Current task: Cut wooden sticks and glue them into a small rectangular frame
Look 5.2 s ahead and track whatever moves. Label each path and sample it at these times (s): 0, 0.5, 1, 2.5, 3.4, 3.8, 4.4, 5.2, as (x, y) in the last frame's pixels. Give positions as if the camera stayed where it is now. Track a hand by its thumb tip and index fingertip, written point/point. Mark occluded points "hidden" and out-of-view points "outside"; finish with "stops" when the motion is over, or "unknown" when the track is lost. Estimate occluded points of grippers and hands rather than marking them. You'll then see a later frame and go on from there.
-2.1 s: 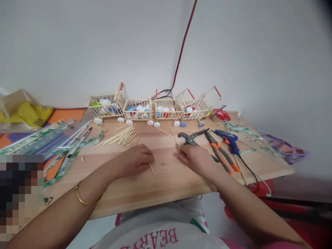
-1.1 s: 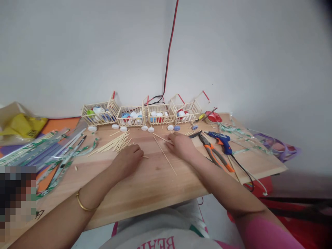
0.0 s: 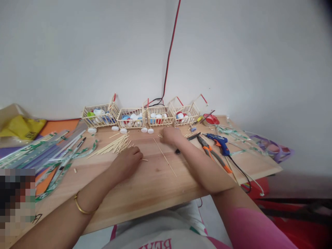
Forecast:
small wooden stick offcut: (160, 136) (166, 138) (178, 140) hidden hidden hidden hidden hidden
left hand: (141, 159)/(140, 162) (141, 156)/(143, 156) (135, 152)/(137, 146) (133, 147)/(130, 150) (144, 151)/(147, 150) (144, 150)/(147, 151) (145, 152)/(146, 152) (131, 143)/(131, 139)
right hand: (162, 139)/(164, 136) (171, 141)/(173, 142) (181, 143)/(183, 145) (177, 136)/(178, 136) (146, 154)/(145, 156) (145, 153)/(146, 156) (145, 153)/(147, 155) (157, 145)/(158, 146)

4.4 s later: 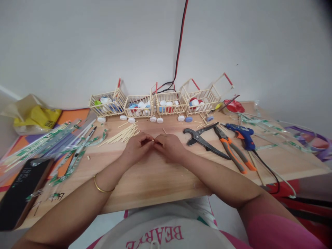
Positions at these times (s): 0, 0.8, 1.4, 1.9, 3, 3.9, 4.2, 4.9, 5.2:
black metal snips: (199, 138) (199, 138) (199, 138) (199, 138) (199, 138) (199, 136) (201, 130) stops
long thin wooden skewer: (165, 131) (165, 131) (165, 131) (165, 131) (165, 131) (186, 138) (188, 130) (192, 132) (192, 132)
short wooden stick: hidden hidden hidden hidden (128, 165) (130, 164) (130, 160) (161, 143) (165, 137)
left hand: (153, 142)/(155, 143) (138, 133)/(139, 129) (139, 139)/(145, 137) (135, 133)/(139, 130) (98, 120)/(104, 116) (130, 164)/(128, 165) (128, 162)/(129, 166) (158, 148)/(160, 148) (145, 139)/(147, 139)
right hand: (154, 144)/(156, 145) (166, 136)/(167, 137) (202, 125)/(199, 126) (200, 129)/(198, 131) (143, 130)/(135, 124) (195, 148)/(194, 148) (197, 140)/(195, 140) (165, 147)/(162, 146) (169, 138)/(166, 140)

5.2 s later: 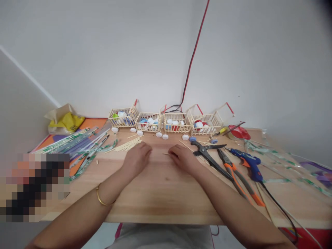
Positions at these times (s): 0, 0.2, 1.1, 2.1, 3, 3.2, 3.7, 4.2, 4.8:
short wooden stick: hidden hidden (159, 154) (161, 147) stops
long wooden stick: hidden hidden hidden hidden (130, 130) (141, 142) (152, 147) (160, 153) (138, 143)
medium wooden stick: hidden hidden hidden hidden (133, 131) (144, 137) (151, 143) (160, 147) (159, 160)
medium wooden stick: hidden hidden hidden hidden hidden (138, 131) (147, 142) (153, 149) (135, 138)
left hand: (149, 152)/(151, 153) (136, 144)/(137, 147) (157, 158)/(157, 159) (127, 145)/(124, 147) (131, 140)/(130, 140) (145, 143)/(145, 139) (155, 148)/(153, 147) (160, 153)/(158, 153) (142, 137)/(142, 139)
right hand: (171, 155)/(169, 156) (173, 155)/(170, 156) (177, 154)/(170, 151) (176, 153)/(170, 150) (175, 154)/(170, 151) (173, 154)/(169, 152) (164, 157)/(159, 157) (164, 161)/(165, 165) (172, 162)/(169, 163)

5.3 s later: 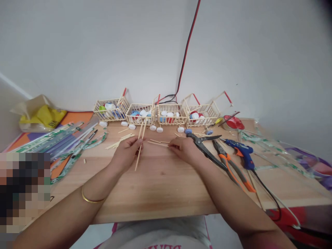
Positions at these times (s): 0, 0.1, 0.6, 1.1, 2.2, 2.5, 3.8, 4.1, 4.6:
long wooden stick: (141, 145) (142, 148) (146, 163) (145, 162) (145, 162) (145, 162) (145, 162) (145, 162) (155, 155)
medium wooden stick: (158, 144) (160, 145) (169, 153) (169, 154) (166, 150) (166, 151) (170, 138) (162, 141) (173, 137)
medium wooden stick: (140, 133) (145, 136) (150, 148) (143, 143) (117, 135) (117, 136) (117, 132) (149, 140) (176, 133)
medium wooden stick: hidden hidden hidden hidden hidden hidden (121, 132) (152, 141) (177, 133)
medium wooden stick: hidden hidden hidden hidden hidden hidden (127, 136) (159, 146) (175, 135)
left hand: (144, 140)/(145, 141) (146, 143)/(147, 146) (152, 159)/(149, 161) (145, 154)/(144, 155) (109, 148)/(108, 149) (109, 150)/(109, 151) (121, 146)/(121, 145) (155, 156)/(155, 154) (159, 158)/(160, 156)
right hand: (172, 147)/(170, 149) (174, 148)/(171, 149) (182, 156)/(181, 157) (183, 156)/(182, 158) (180, 156)/(179, 158) (180, 156)/(179, 158) (171, 149)/(169, 148) (160, 156)/(157, 149) (165, 145)/(165, 147)

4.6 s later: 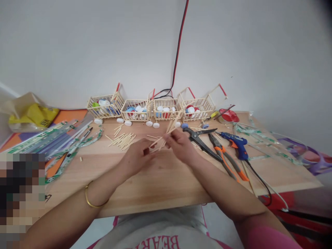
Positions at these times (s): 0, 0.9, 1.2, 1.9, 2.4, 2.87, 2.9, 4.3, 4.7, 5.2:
short wooden stick: (151, 137) (151, 137) (151, 137) (156, 139) (134, 137) hidden hidden hidden hidden hidden
long wooden stick: (151, 150) (101, 135) (97, 141) (90, 149) stops
medium wooden stick: (169, 131) (171, 135) (171, 133) (182, 122) (161, 144) (163, 150) (163, 150) (164, 158) (163, 159) (164, 160)
medium wooden stick: (171, 127) (172, 134) (169, 133) (183, 122) (160, 144) (161, 148) (162, 149) (164, 151) (162, 152) (159, 149)
medium wooden stick: (173, 127) (171, 135) (168, 133) (180, 121) (160, 144) (161, 146) (161, 146) (163, 147) (159, 145) (159, 146)
medium wooden stick: (171, 129) (170, 135) (167, 134) (179, 121) (160, 144) (161, 145) (160, 145) stops
left hand: (156, 153)/(157, 151) (96, 144)/(96, 145) (93, 143)/(92, 146) (148, 142)/(150, 142) (131, 139)/(130, 140) (150, 148)/(154, 144) (150, 148)/(154, 144) (152, 156)/(158, 156) (151, 158)/(155, 159) (149, 160)/(152, 162)
right hand: (161, 140)/(161, 142) (169, 144)/(169, 146) (170, 143)/(172, 145) (175, 133)/(178, 135) (169, 150)/(168, 151) (169, 150)/(168, 151) (169, 149)/(168, 150) (172, 146)/(172, 147) (170, 146)/(169, 148) (169, 151)/(169, 152)

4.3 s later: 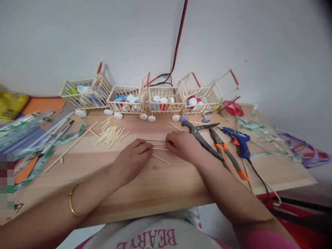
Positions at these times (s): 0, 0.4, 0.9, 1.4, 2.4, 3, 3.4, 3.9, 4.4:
left hand: (146, 155)/(153, 155) (145, 158)/(149, 158) (142, 159)/(146, 161) (143, 153)/(143, 154) (138, 145)/(141, 144) (131, 139)/(132, 139) (146, 158)/(145, 157) stops
right hand: (169, 143)/(169, 145) (166, 144)/(166, 146) (165, 149)/(165, 150) (163, 148)/(163, 149) (170, 138)/(169, 139) (176, 141)/(174, 144) (179, 148)/(178, 150) stops

